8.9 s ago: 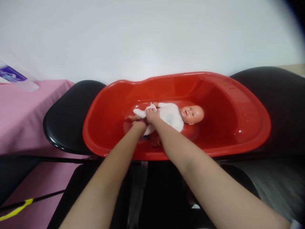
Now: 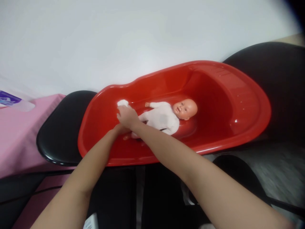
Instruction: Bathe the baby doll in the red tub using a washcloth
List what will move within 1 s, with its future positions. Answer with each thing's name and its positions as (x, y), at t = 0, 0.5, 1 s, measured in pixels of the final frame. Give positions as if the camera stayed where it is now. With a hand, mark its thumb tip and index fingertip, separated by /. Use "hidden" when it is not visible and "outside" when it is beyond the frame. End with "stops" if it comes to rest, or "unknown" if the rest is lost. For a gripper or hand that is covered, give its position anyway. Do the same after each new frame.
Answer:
white washcloth: (123, 105) (113, 117) (107, 120)
right hand: (120, 113)/(119, 113) (111, 121)/(108, 114) (110, 124)/(106, 120)

